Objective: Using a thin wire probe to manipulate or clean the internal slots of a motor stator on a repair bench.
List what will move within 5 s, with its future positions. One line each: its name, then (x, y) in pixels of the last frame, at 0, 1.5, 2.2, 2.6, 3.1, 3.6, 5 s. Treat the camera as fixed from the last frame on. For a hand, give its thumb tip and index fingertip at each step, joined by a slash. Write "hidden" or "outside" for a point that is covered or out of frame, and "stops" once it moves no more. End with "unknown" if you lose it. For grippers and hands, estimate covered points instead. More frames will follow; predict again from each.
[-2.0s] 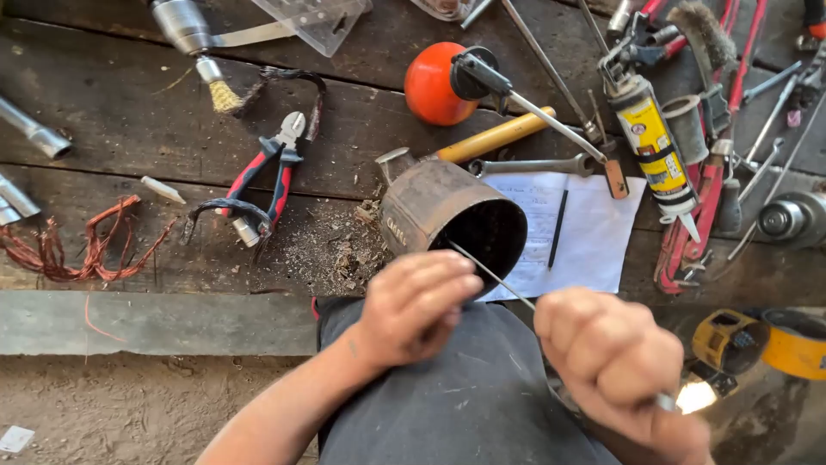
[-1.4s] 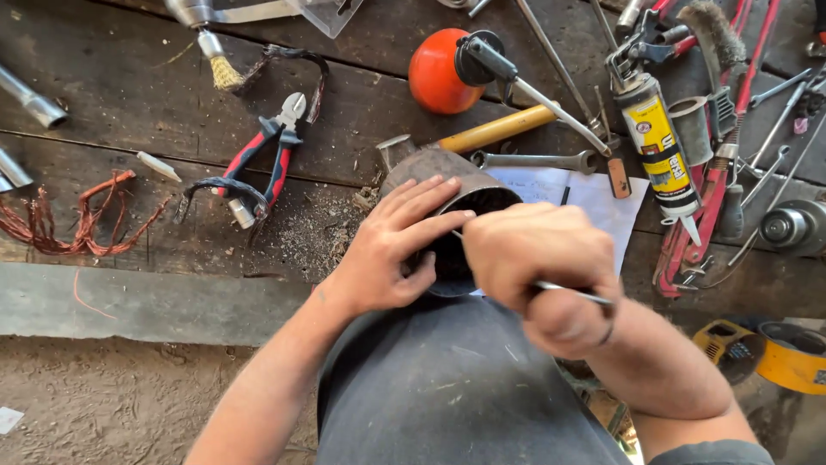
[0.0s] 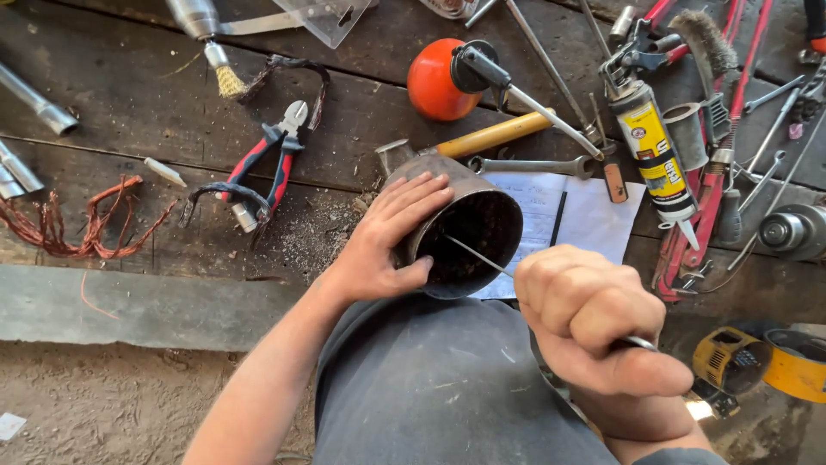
thin metal wire probe: (506, 273) (466, 255) (474, 255) (529, 315) (540, 308) (529, 287) (540, 298)
left hand: (421, 263)/(449, 192) (432, 264)/(450, 191) (434, 264)/(450, 191) (433, 262)/(451, 194) (454, 255)/(451, 191) (460, 260)/(448, 190) (463, 256)/(451, 189)
right hand: (684, 380)/(587, 338) (580, 333)/(523, 319) (616, 341)/(541, 312) (777, 440)/(645, 392) (690, 423)/(616, 379) (627, 376)/(590, 349) (659, 424)/(614, 409)

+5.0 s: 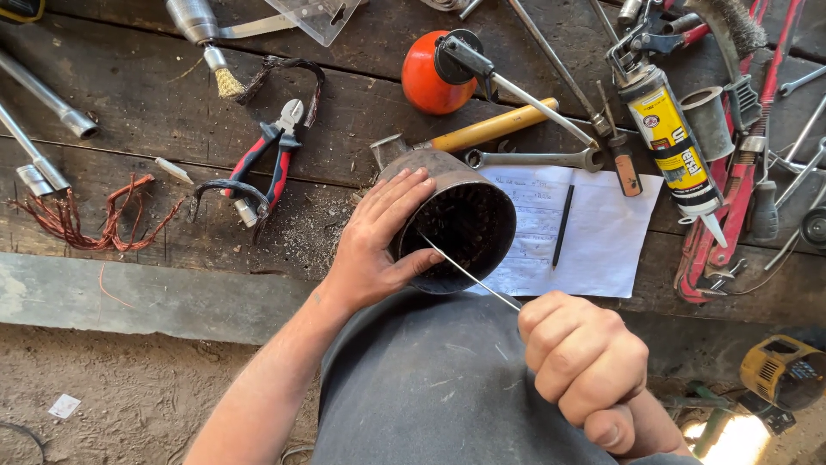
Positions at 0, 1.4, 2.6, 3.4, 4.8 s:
thin metal wire probe: (497, 294) (495, 293) (503, 246) (512, 183) (520, 168)
left hand: (444, 253)/(431, 185) (437, 251)/(431, 185) (433, 238)/(429, 184) (430, 235)/(403, 180) (432, 211)/(405, 181)
right hand: (597, 429)/(575, 413) (590, 424)/(573, 412) (628, 319)/(608, 331) (672, 140)/(646, 191) (666, 91)/(647, 159)

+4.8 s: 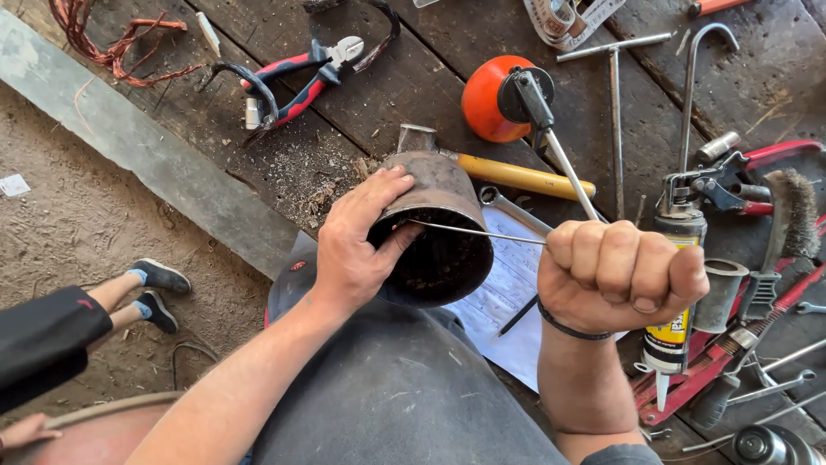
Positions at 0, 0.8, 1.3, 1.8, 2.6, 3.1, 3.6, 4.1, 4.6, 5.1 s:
thin metal wire probe: (516, 238) (500, 240) (422, 340) (439, 336) (476, 323) (462, 322) (452, 348) (454, 343) (453, 342) (459, 337)
rusty cylindrical motor stator: (430, 229) (430, 232) (422, 210) (417, 255) (423, 247) stops
left hand: (417, 223)/(409, 181) (412, 223)/(408, 181) (403, 251)/(401, 183) (392, 254)/(400, 179) (389, 247)/(408, 184) (424, 249)/(406, 185) stops
right hand: (695, 255)/(636, 306) (681, 253)/(615, 316) (487, 388)/(471, 408) (478, 338)/(485, 360) (648, 420)/(586, 412) (579, 447)/(531, 429) outside/(515, 455) outside/(519, 450) outside/(517, 448) outside/(528, 441)

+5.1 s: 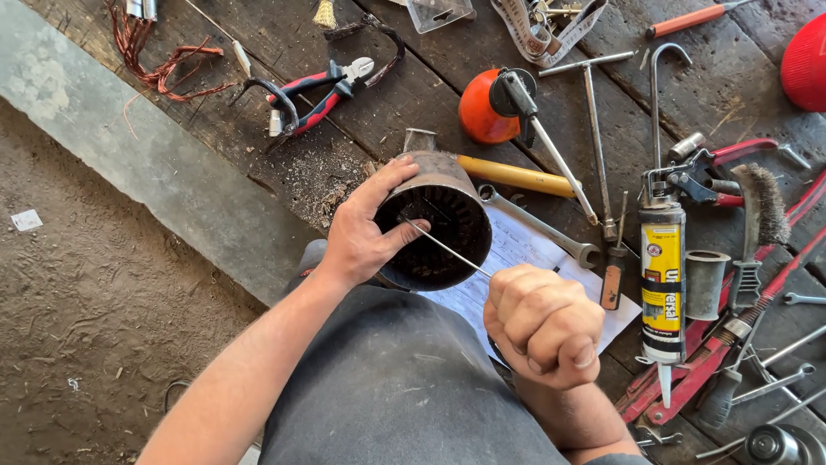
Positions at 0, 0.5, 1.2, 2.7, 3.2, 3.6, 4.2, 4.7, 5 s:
thin metal wire probe: (469, 262) (464, 259) (436, 257) (461, 266) (462, 266) (456, 263) (436, 260) stops
right hand: (577, 345)/(533, 359) (574, 336)/(528, 357) (481, 343)/(456, 356) (536, 373)/(530, 368) (532, 376)/(525, 371) (520, 359)/(505, 370) (501, 366)/(483, 368) (525, 381)/(499, 376) (530, 369)/(502, 369)

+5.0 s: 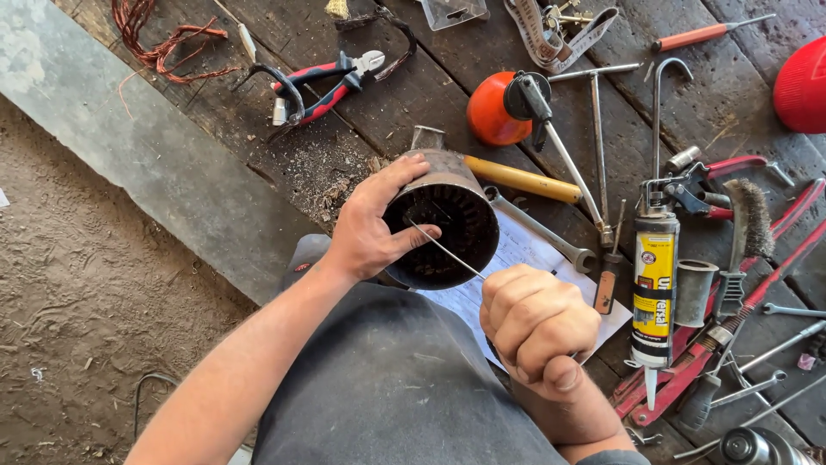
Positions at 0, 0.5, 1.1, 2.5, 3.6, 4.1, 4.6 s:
thin metal wire probe: (463, 264) (464, 265) (415, 229) (428, 279) (437, 270) (414, 285) (360, 255)
left hand: (439, 230)/(426, 167) (439, 230)/(425, 168) (443, 229)/(425, 166) (419, 238)/(426, 169) (421, 231)/(424, 166) (414, 232)/(421, 168) (408, 216)/(417, 166)
right hand: (563, 372)/(522, 371) (553, 374)/(519, 371) (424, 295)/(422, 311) (457, 424)/(446, 416) (472, 397)/(451, 399) (400, 414)/(393, 399) (259, 354)/(297, 349)

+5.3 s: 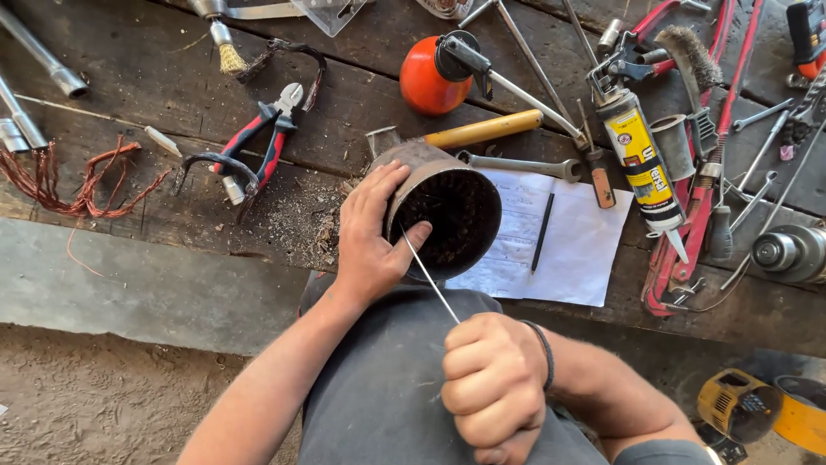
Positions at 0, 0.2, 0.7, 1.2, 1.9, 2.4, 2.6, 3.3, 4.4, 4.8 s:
thin metal wire probe: (443, 300) (414, 300) (435, 294) (461, 288) (430, 292) (446, 289) (452, 288) (470, 285) (421, 242) (464, 271)
rusty cylindrical motor stator: (435, 212) (433, 213) (428, 195) (433, 213) (434, 214) (434, 214) (433, 205) (436, 212) stops
left hand: (426, 225)/(406, 171) (421, 218)/(405, 172) (412, 241)/(403, 173) (418, 236)/(405, 173) (419, 233)/(405, 173) (417, 231)/(403, 175) (409, 235)/(404, 177) (418, 236)/(406, 175) stops
right hand: (482, 457)/(477, 418) outside/(398, 420) (431, 312)/(420, 278) (553, 452)/(521, 416) (486, 462)/(454, 412) (314, 337)/(314, 314) (363, 339)/(343, 297) (594, 433)/(546, 383) (531, 371)/(504, 327) (540, 380)/(528, 337)

